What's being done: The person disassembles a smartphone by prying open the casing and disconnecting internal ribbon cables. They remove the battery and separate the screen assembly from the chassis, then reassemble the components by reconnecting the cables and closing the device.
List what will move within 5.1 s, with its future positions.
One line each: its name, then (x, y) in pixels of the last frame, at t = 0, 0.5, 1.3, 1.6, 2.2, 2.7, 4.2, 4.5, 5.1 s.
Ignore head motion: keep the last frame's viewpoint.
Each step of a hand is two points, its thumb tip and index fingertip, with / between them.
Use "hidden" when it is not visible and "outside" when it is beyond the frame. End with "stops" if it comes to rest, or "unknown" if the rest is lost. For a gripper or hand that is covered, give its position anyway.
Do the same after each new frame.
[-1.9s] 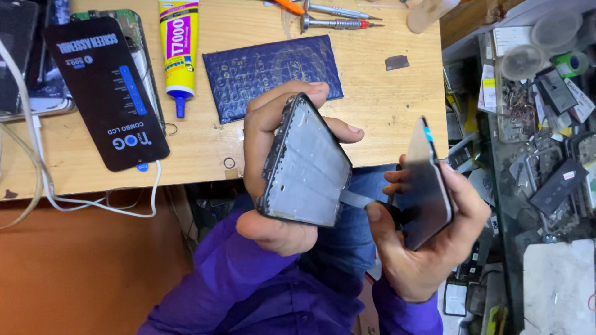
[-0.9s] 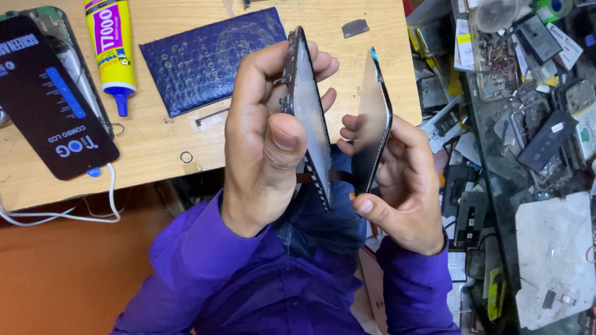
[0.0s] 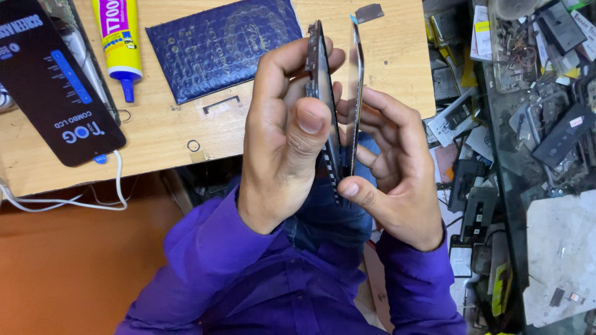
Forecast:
smartphone chassis with battery: (328, 104) (326, 89) (308, 76) (305, 75) (316, 113) (315, 116) (393, 115) (384, 119) (371, 118)
black phone screen assembly with ribbon cable: (355, 100) (346, 107) (332, 106) (326, 106) (321, 113) (320, 115) hidden hidden hidden
left hand: (307, 127)/(317, 54) (313, 108)/(321, 61) (286, 94)/(313, 63) (283, 95)/(309, 64) (280, 100)/(310, 65) (278, 101)/(312, 70) (349, 222)/(361, 198) (339, 219)/(353, 193) (344, 203)/(347, 187)
right hand: (339, 184)/(369, 97) (333, 192)/(365, 102) (321, 189)/(348, 106) (319, 186)/(344, 105) (318, 188)/(345, 107) (312, 186)/(343, 107) (429, 166)/(367, 103) (416, 168)/(360, 107) (404, 166)/(350, 108)

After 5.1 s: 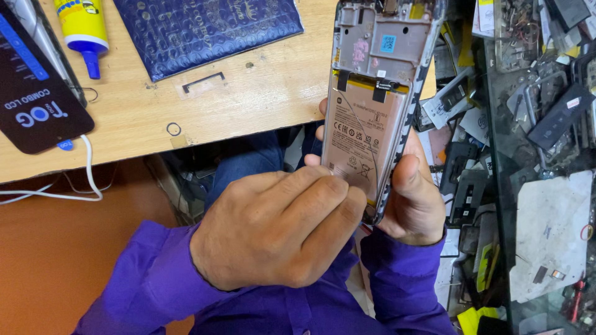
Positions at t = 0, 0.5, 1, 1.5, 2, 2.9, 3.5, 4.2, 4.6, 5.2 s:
smartphone chassis with battery: (379, 106) (363, 113) (357, 113) (342, 110) (331, 112) (348, 105) (415, 95) (399, 103) (393, 104) (383, 97)
black phone screen assembly with ribbon cable: hidden hidden (380, 122) (359, 117) (346, 112) (379, 109) hidden hidden hidden hidden
left hand: (347, 201)/(352, 184) (345, 215)/(350, 189) (345, 217)/(295, 78) (337, 222)/(320, 82) (337, 214)/(317, 75) (363, 218)/(322, 77) (355, 195)/(376, 180) (366, 200)/(361, 185) (361, 203)/(353, 187) (344, 200)/(341, 180)
right hand: (417, 162)/(353, 94) (408, 173)/(350, 98) (373, 184)/(359, 98) (353, 193)/(358, 100) (350, 196)/(356, 107) (379, 203)/(368, 148) (462, 180)/(380, 98) (433, 187)/(373, 118) (424, 190)/(365, 118) (411, 178)/(359, 95)

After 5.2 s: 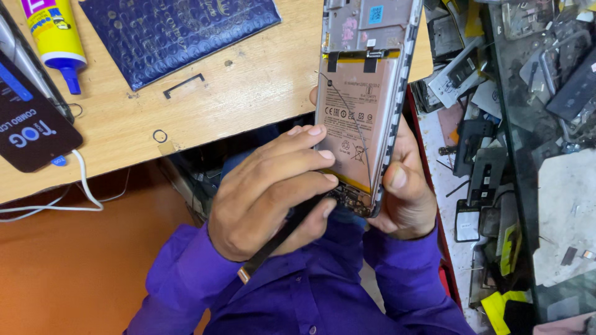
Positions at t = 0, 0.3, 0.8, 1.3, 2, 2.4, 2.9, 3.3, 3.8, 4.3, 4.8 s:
smartphone chassis with battery: (365, 88) (378, 83) (390, 89) (393, 99) (360, 157) (329, 175) (335, 186) (350, 212) (356, 220) (322, 203) (311, 189)
black phone screen assembly with ribbon cable: hidden hidden hidden hidden (346, 180) (333, 187) (336, 192) hidden hidden hidden hidden
left hand: (332, 197)/(326, 177) (351, 254)/(313, 225) (341, 199)/(337, 188) (338, 200)/(326, 190) (305, 207)/(288, 171) (306, 208)/(283, 183) (308, 217)/(282, 180) (333, 235)/(309, 206) (331, 255)/(301, 221) (339, 271)/(311, 244) (357, 286)/(321, 236)
right hand: (395, 171)/(347, 87) (388, 162)/(372, 89) (385, 165)/(382, 86) (383, 174)/(397, 88) (353, 196)/(374, 169) (340, 188)/(366, 162) (343, 183)/(363, 143) (338, 195)/(354, 170) (352, 210)/(384, 177) (386, 242)/(401, 203) (352, 220)/(377, 204)

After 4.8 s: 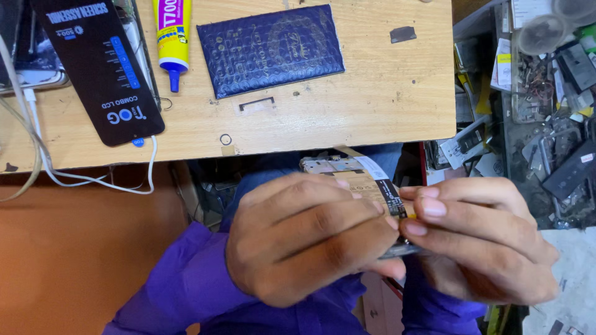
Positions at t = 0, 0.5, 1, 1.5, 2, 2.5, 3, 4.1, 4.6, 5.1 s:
smartphone chassis with battery: (371, 194) (423, 204) (413, 182) (418, 182) (421, 167) (343, 147) (352, 148) (402, 219) (363, 222) (389, 247)
black phone screen assembly with ribbon cable: hidden (422, 209) (414, 201) (415, 204) (403, 195) (393, 177) (379, 181) (402, 226) (363, 228) hidden
left hand: (408, 275)/(392, 226) (349, 222)/(342, 199) (351, 225)/(348, 160) (353, 213)/(354, 164) (347, 228)/(340, 146) (349, 198)/(338, 143) (340, 199)/(333, 142) (368, 241)/(372, 201) (365, 250)/(358, 191) (470, 296)/(489, 288)
right hand: (394, 228)/(422, 216) (471, 214)/(495, 191) (467, 200)/(478, 187) (473, 206)/(478, 191) (466, 207)/(467, 201) (441, 207)/(461, 198) (410, 204)/(426, 179) (393, 222)/(402, 211) (380, 227)/(391, 213) (413, 205)/(420, 192)

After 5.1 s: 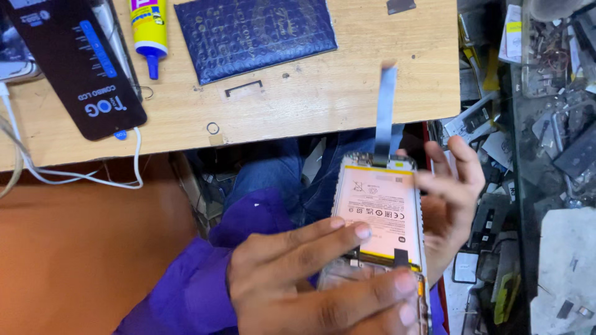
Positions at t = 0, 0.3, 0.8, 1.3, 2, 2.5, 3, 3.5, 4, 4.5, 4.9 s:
smartphone chassis with battery: (377, 237) (360, 213) (376, 216) (402, 210) (392, 213) (389, 210) (405, 219) (394, 213) (391, 213) (391, 199) (383, 205)
left hand: (460, 288)/(477, 280) (334, 270)/(354, 273) (347, 277)/(364, 280) (376, 205)/(399, 207) (352, 210)/(377, 216) (374, 196)/(379, 205) (382, 210)/(390, 175) (372, 216)/(381, 172) (367, 211)/(371, 173) (339, 191)/(364, 189) (370, 189)/(369, 177)
right hand: (404, 192)/(413, 177) (410, 210)/(377, 159) (385, 220)/(414, 186) (380, 229)/(416, 205) (374, 240)/(410, 215) (369, 232)/(403, 203) (389, 226)/(425, 199) (383, 227)/(417, 205) (383, 226)/(419, 205) (380, 218)/(421, 193) (369, 221)/(408, 198)

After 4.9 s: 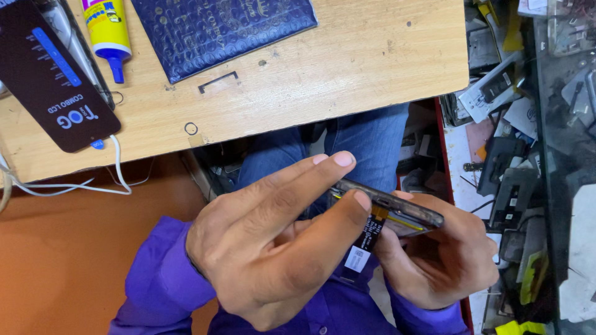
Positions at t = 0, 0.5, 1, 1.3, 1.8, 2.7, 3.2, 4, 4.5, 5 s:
smartphone chassis with battery: (387, 208) (393, 220) (391, 222) (389, 228) (386, 225) (392, 240) (403, 291) (370, 178) (359, 176) (337, 163)
left hand: (366, 197)/(362, 187) (356, 224)/(361, 179) (351, 215)/(352, 184) (350, 217)/(348, 189) (351, 220)/(345, 192) (355, 247)/(358, 214) (363, 273)/(366, 262) (337, 199)/(335, 171) (321, 187)/(323, 140) (321, 183)/(313, 141)
right hand: (377, 221)/(420, 195) (390, 231)/(436, 206) (385, 229)/(428, 207) (382, 234)/(425, 212) (377, 229)/(427, 212) (382, 238)/(407, 212) (406, 269)/(415, 249) (411, 175)/(442, 162) (397, 177)/(420, 143) (384, 190)/(389, 163)

